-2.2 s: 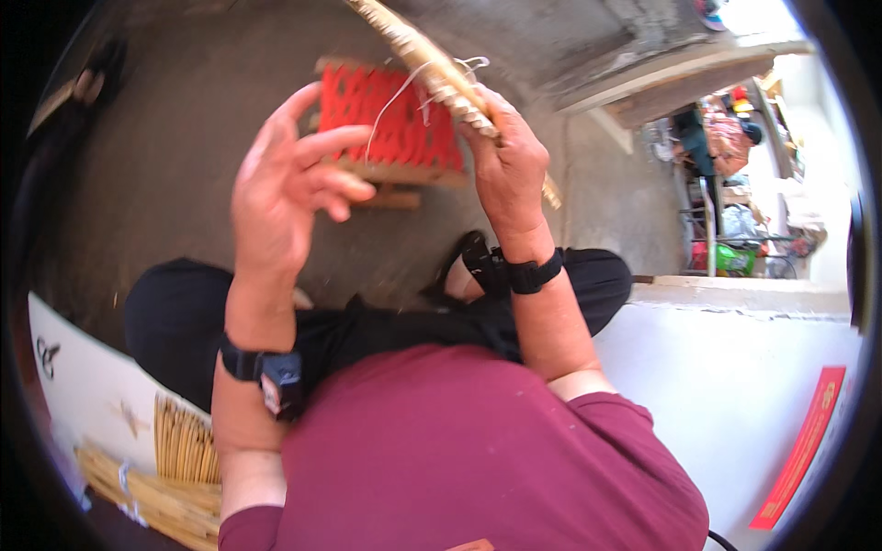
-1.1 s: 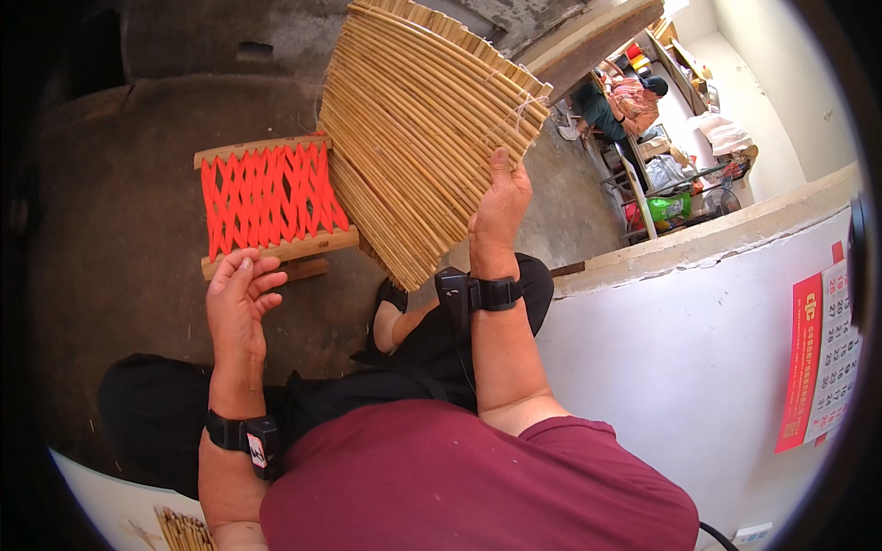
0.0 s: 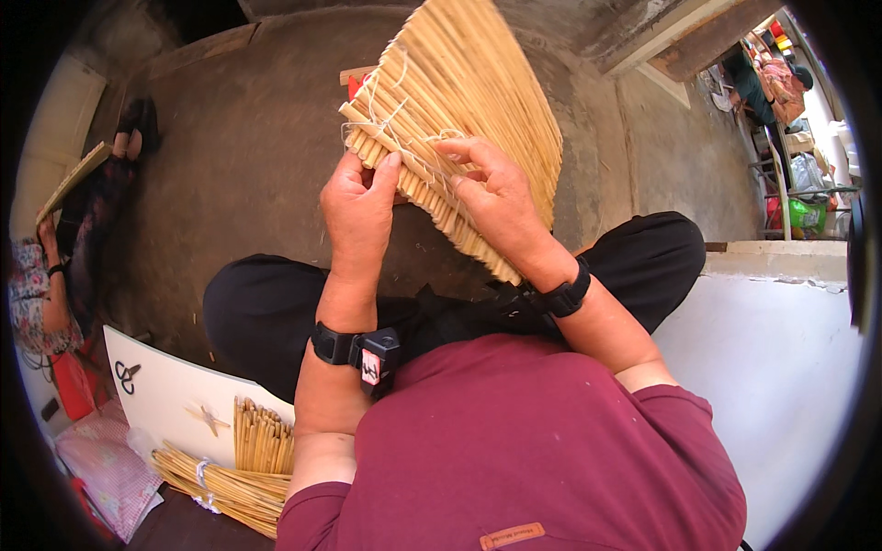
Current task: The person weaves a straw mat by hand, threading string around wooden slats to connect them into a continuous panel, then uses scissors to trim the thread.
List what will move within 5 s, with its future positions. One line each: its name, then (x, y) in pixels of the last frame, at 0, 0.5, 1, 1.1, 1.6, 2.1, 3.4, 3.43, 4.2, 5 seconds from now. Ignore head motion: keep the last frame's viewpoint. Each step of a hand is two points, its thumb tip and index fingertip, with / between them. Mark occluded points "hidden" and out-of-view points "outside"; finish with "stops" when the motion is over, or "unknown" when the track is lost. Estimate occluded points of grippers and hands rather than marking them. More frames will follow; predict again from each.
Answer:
woven straw mat: (469, 117) (588, 179) (586, 271) (589, 274) (585, 270) (587, 260) (511, 145) (511, 143) (494, 146) (497, 146)
needle with white string: (434, 145) (504, 236) hidden hidden hidden hidden (448, 168) (447, 169) (458, 207) (485, 188)
left hand: (393, 153)/(393, 141) (481, 229)/(476, 208) (513, 354)/(524, 329) (512, 356)/(525, 333) (516, 361)/(550, 344) (521, 357)/(560, 329) (437, 163)/(426, 143) (439, 164)/(427, 144) (433, 139)/(419, 121) (405, 136)/(413, 133)
right hand: (457, 178)/(443, 151) (511, 241)/(498, 249) (558, 345)/(544, 311) (561, 350)/(549, 311) (580, 349)/(567, 328) (586, 330)/(576, 304) (450, 160)/(442, 178) (453, 160)/(444, 178) (479, 224)/(496, 234) (499, 193)/(492, 195)

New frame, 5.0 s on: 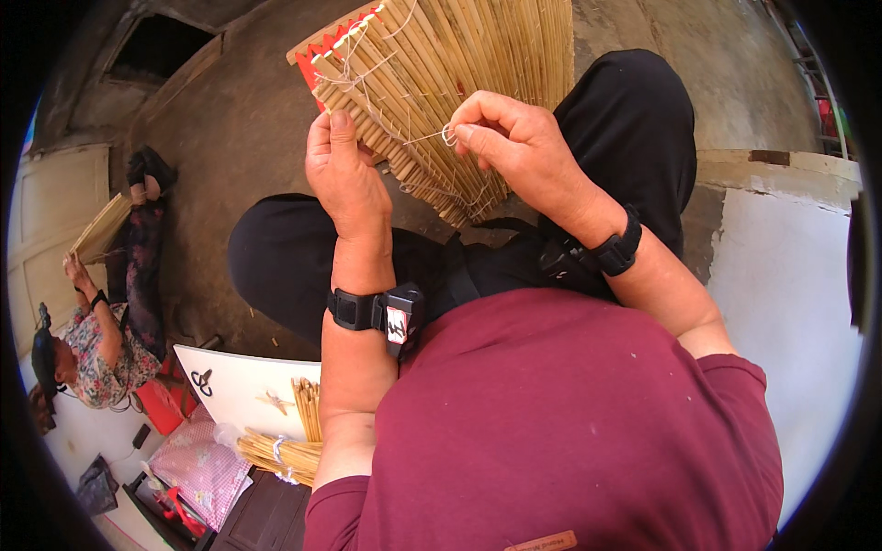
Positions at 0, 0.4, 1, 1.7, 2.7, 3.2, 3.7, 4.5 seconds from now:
woven straw mat: (455, 76) (461, 106) (617, 182) (631, 180) (638, 189) (593, 147) (447, 108) (459, 74)
needle with white string: (444, 134) (491, 25) (762, 179) (763, 197) (760, 196) (596, 199) (442, 59) (412, 83)
left hand: (335, 107)/(350, 97) (385, 123)/(390, 125) (523, 318)/(568, 266) (605, 265)/(642, 248) (578, 300)/(614, 288) (544, 235)/(544, 194) (361, 114)/(359, 101) (358, 103)/(357, 94)
right hand: (461, 135)/(456, 138) (508, 28)/(497, 21) (764, 183)/(756, 164) (762, 204)/(755, 183) (762, 207)/(755, 186) (667, 35)/(659, 29) (473, 50)/(466, 51) (434, 93)/(428, 78)

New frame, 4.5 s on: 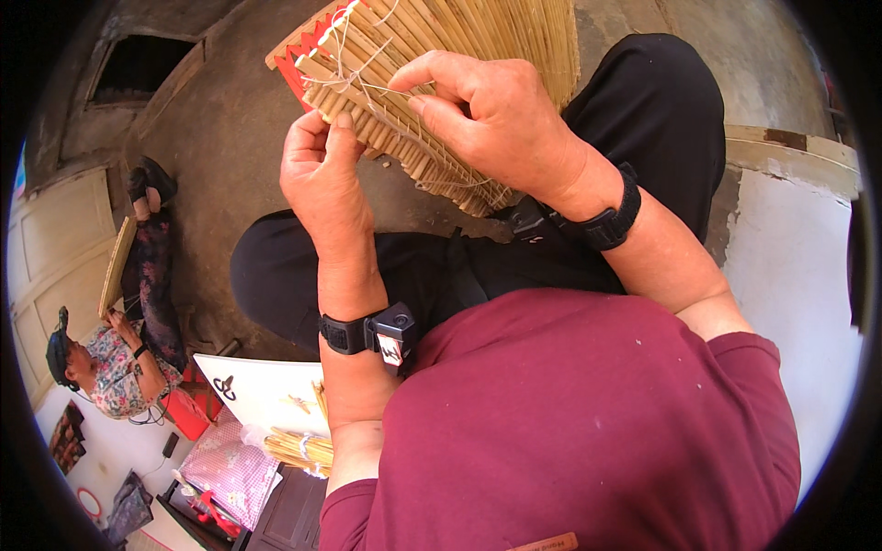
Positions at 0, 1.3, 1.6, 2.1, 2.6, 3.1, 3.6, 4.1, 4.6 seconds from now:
woven straw mat: (448, 69) (434, 80) (416, 110) (615, 107) (519, 92) (450, 54) (439, 51) (442, 46) (447, 36)
needle with white string: (393, 91) (374, 69) (361, 81) (617, 200) (517, 118) (407, 76) (388, 87) (393, 86) (418, 78)
left hand: (338, 115)/(337, 103) (336, 118)/(335, 106) (349, 117)/(343, 109) (532, 198)/(535, 191) (442, 130)/(430, 115) (346, 103)/(339, 93) (340, 102)/(336, 90) (344, 105)/(339, 92) (363, 95)/(349, 75)
right hand: (420, 99)/(411, 83) (421, 88)/(413, 81) (422, 88)/(429, 82) (624, 218)/(614, 204) (555, 125)/(563, 120) (451, 89)/(437, 80) (430, 103)/(400, 90) (435, 90)/(408, 88) (457, 83)/(425, 73)

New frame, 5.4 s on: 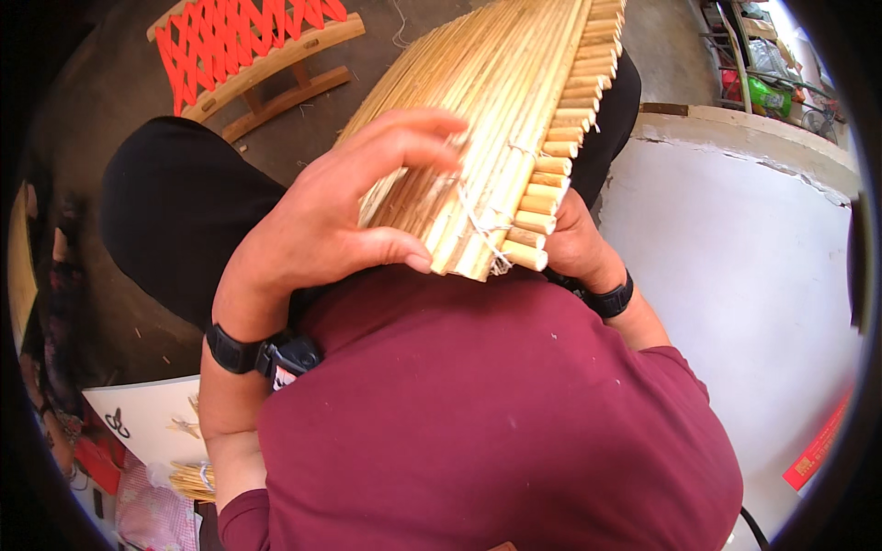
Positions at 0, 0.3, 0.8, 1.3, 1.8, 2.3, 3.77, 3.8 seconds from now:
needle with white string: (482, 234) (503, 231) (504, 232) (504, 233) (505, 232) (508, 232) (498, 232) (497, 232)
left hand: (435, 271)/(452, 180) (457, 285)/(505, 158) (451, 289)/(506, 160) (456, 289)/(504, 160) (457, 286)/(506, 160) (462, 283)/(511, 163) (458, 280)/(504, 157) (458, 280)/(504, 157)
right hand: (495, 235)/(478, 226) (515, 238)/(496, 226) (515, 213)/(502, 168) (520, 227)/(501, 168) (520, 219)/(499, 168) (517, 228)/(501, 189) (507, 222)/(479, 178) (506, 221)/(478, 177)

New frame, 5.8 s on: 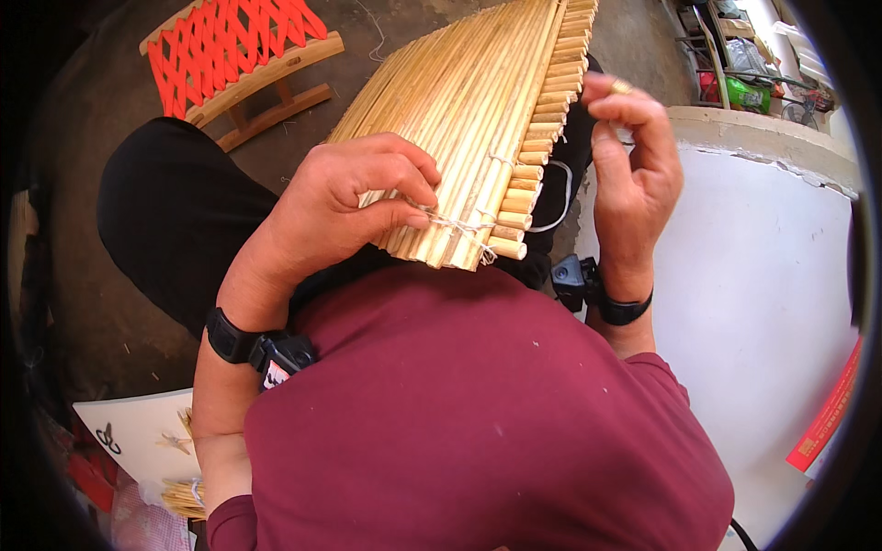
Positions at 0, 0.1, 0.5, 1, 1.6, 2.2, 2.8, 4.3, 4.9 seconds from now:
woven straw mat: (462, 117) (461, 118) (452, 106) (435, 142) (457, 96) (414, 125) (455, 98) (241, 86) (258, 65)
needle with white string: (448, 220) (448, 222) (467, 234) (448, 221) (450, 213) (512, 332) (520, 299) (225, 192) (197, 180)
left hand: (419, 227)/(422, 204) (420, 226)/(422, 210) (428, 214)/(426, 211) (272, 102)/(272, 65) (421, 192)/(429, 190) (420, 397)/(445, 369) (397, 198)/(423, 136) (203, 188)/(221, 177) (195, 181)/(207, 174)
right hand: (583, 128)/(572, 110) (547, 130)/(519, 116) (472, 141)/(453, 133) (487, 124)/(464, 119) (471, 113)/(453, 107) (446, 78)/(428, 67) (575, 60)/(546, 48) (291, 115)/(301, 132) (202, 158)/(197, 160)

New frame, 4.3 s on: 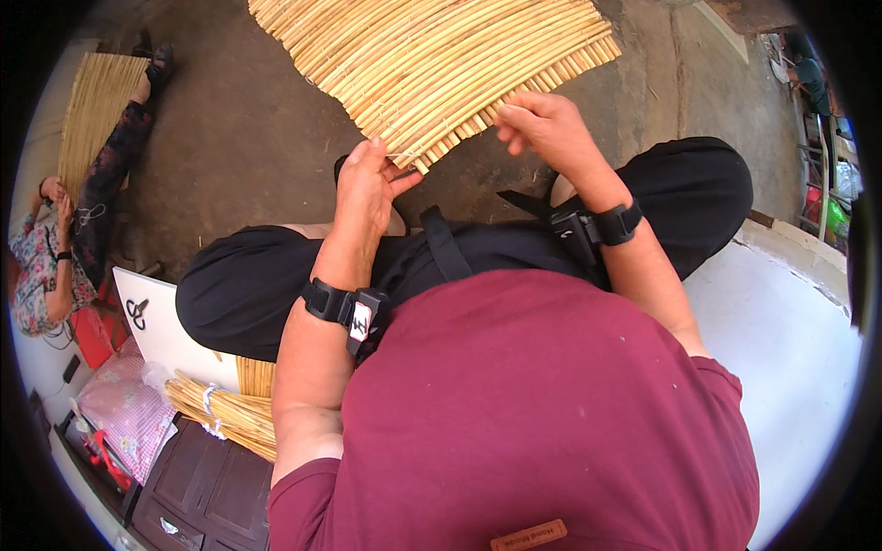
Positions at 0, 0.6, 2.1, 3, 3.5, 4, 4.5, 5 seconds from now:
woven straw mat: (434, 55) (454, 42) (454, 40) (445, 15) (445, 15) (445, 15) (448, 21) (446, 29)
needle with white string: (402, 149) (377, 125) hidden (438, 58) (432, 56) (365, 135) (378, 106) (522, 145)
left hand: (378, 134)/(396, 132) (367, 124)/(381, 122) (368, 114)/(385, 107) (345, 127)/(364, 142) (387, 140)/(395, 135) (350, 157)/(354, 154) (369, 99)/(371, 100) (359, 108)/(362, 112)
right hand: (498, 111)/(499, 130) (390, 107)/(383, 107) unknown

